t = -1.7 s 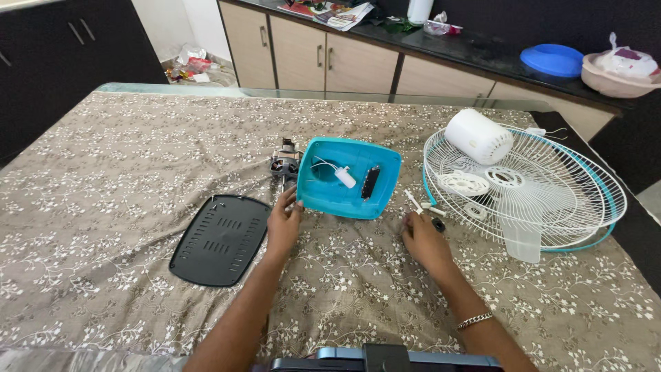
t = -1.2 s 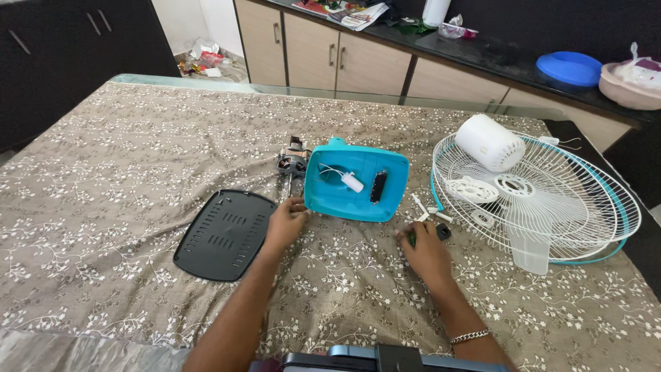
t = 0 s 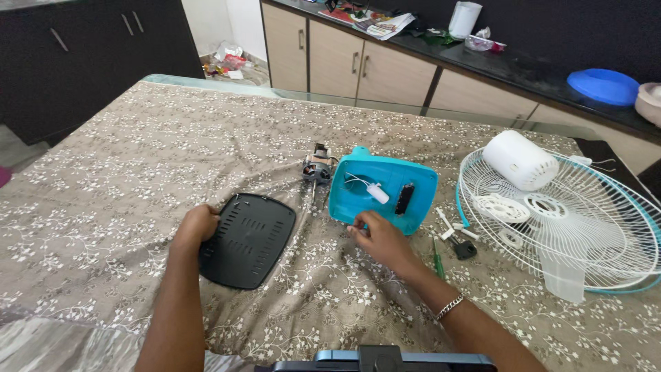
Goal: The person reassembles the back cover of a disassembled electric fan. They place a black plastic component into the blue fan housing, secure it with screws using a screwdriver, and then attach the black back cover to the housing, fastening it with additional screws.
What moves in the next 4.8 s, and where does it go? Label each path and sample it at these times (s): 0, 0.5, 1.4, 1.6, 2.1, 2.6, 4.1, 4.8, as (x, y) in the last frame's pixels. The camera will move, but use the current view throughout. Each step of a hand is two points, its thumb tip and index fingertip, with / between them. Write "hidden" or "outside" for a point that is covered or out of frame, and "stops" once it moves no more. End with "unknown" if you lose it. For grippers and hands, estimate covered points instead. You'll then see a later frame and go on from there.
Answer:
black plastic cover: (248, 241) (257, 259) (340, 275) (349, 277) stops
left hand: (218, 218)/(217, 213) (235, 224)/(236, 220) (336, 231)/(339, 226) (347, 232)/(351, 228) (367, 251)/(362, 238) (368, 249)/(363, 243) (374, 240)/(367, 234) (385, 233)/(382, 227)
right hand: (350, 231)/(358, 228) (307, 236)/(314, 227) (388, 273)/(391, 263) (394, 281)/(401, 270) (383, 272)/(388, 261) (394, 269)/(391, 261) (378, 251)/(384, 245) (409, 223)/(409, 232)

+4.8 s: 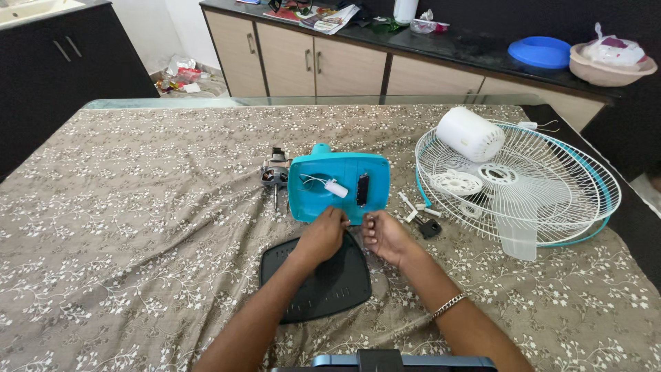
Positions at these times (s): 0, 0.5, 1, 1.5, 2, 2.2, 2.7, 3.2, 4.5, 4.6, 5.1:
black plastic cover: (318, 279) (318, 279) (318, 279) (318, 279) (318, 279) (313, 275) (311, 276) (313, 279) (337, 172) (339, 178) (344, 195)
green screwdriver: (401, 240) (401, 240) (401, 240) (390, 257) (380, 255) (380, 255) (380, 255) (388, 261) (403, 265) stops
left hand: (346, 224)/(342, 220) (379, 225)/(376, 215) (297, 189)/(273, 182) (294, 204)/(286, 191) (291, 222)/(280, 211) (284, 248)/(271, 229) (271, 246)/(273, 241) (276, 251)/(274, 241) (271, 198)/(273, 167) (279, 196)/(269, 168) (296, 194)/(291, 187)
right hand: (369, 211)/(370, 220) (390, 219)/(385, 222) (412, 199)/(412, 217) (385, 238)/(394, 246) (397, 229)/(400, 228) (401, 231)/(404, 228) (400, 227)/(402, 223) (380, 250)/(379, 239) (396, 183)/(400, 161) (396, 187)/(400, 165) (393, 197)/(396, 182)

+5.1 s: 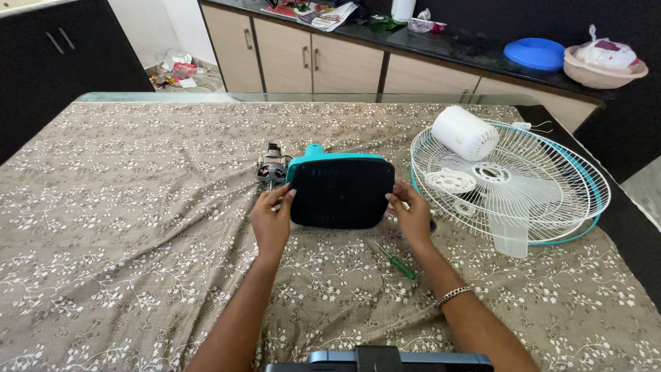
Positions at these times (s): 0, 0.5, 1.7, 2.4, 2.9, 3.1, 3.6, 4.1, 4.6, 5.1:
blue fan base housing: (330, 158) (330, 158) (326, 157) (328, 157) (329, 157) (330, 156) (328, 156) (329, 156) (325, 156) (311, 155)
left hand: (292, 192)/(287, 184) (286, 192)/(282, 187) (289, 193)/(289, 181) (290, 164)/(292, 165) (297, 160)/(298, 156) (298, 161)/(297, 157) (312, 220)/(291, 183) (308, 227)/(295, 203) (294, 182)/(267, 161) (375, 179)/(369, 145)
right hand: (389, 196)/(392, 181) (386, 195)/(389, 180) (377, 183)/(376, 180) (368, 184)/(376, 176) (354, 210)/(379, 175) (357, 217)/(380, 177) (366, 225)/(373, 189) (368, 222)/(373, 198) (398, 204)/(397, 200) (409, 236)/(407, 229)

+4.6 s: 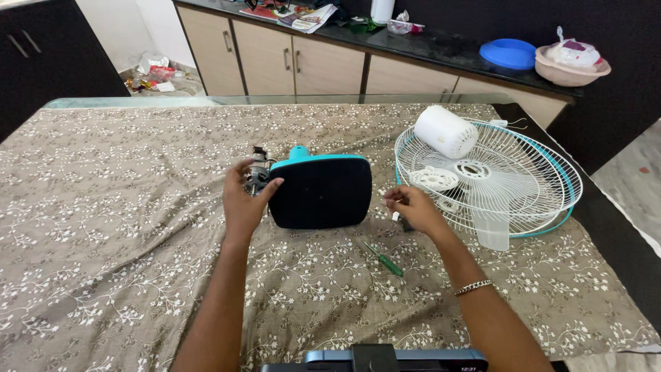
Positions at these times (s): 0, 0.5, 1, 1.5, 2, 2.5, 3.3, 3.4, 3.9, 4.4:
blue fan base housing: (312, 157) (297, 156) (297, 154) (295, 157) (295, 155) (293, 156) (294, 154) stops
small metal screw: hidden hidden hidden (396, 201) (378, 180) (365, 166) (362, 166) (362, 166) (365, 167) (366, 162)
left hand: (282, 184)/(254, 163) (363, 178)/(355, 145) (366, 178)/(349, 156) (365, 177)/(349, 156) (364, 175)/(351, 152) (359, 174)/(353, 150) (356, 174)/(362, 147) (356, 174)/(363, 147) (358, 174)/(364, 148) (366, 176)/(373, 157)
right hand: (385, 203)/(385, 199) (398, 233)/(396, 227) (398, 232)/(398, 227) (396, 205)/(399, 205) (384, 183)/(382, 180) (373, 169)/(367, 164) (368, 165)/(364, 165) (369, 166)/(366, 165) (366, 168)/(367, 169) (375, 173)/(374, 180)

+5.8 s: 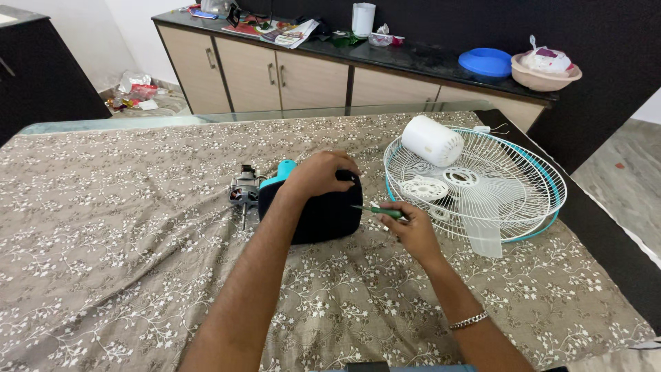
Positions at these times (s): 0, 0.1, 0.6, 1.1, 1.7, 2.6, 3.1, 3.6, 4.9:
green screwdriver: (383, 211) (386, 207) (380, 192) (373, 205) (376, 203) (369, 207) (372, 205) (366, 194) (362, 191)
right hand: (383, 219)/(382, 211) (380, 211)/(382, 207) (372, 194)/(381, 187) (363, 206)/(376, 201) (365, 203)/(379, 200) (368, 209)/(364, 204) (364, 204)/(367, 200) (362, 208)/(355, 200) (365, 207)/(359, 195)

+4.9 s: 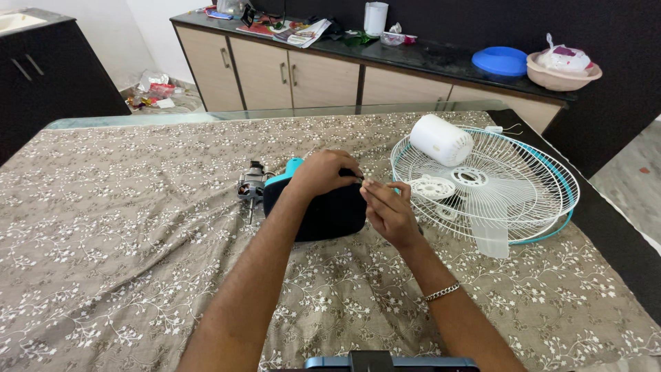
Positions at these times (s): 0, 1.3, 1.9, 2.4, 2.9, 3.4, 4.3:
green screwdriver: (366, 186) (364, 191) (366, 189) (364, 186) (366, 189) (372, 199) (396, 234)
left hand: (354, 181)/(357, 172) (355, 183)/(360, 170) (355, 181)/(359, 173) (355, 180)/(359, 175) (354, 180)/(360, 175) (356, 182)/(360, 176) (299, 188)/(284, 181)
right hand: (370, 203)/(364, 191) (368, 208)/(358, 203) (365, 201)/(364, 191) (371, 201)/(361, 194) (371, 206)/(363, 202) (364, 203)/(370, 193) (387, 245)/(390, 235)

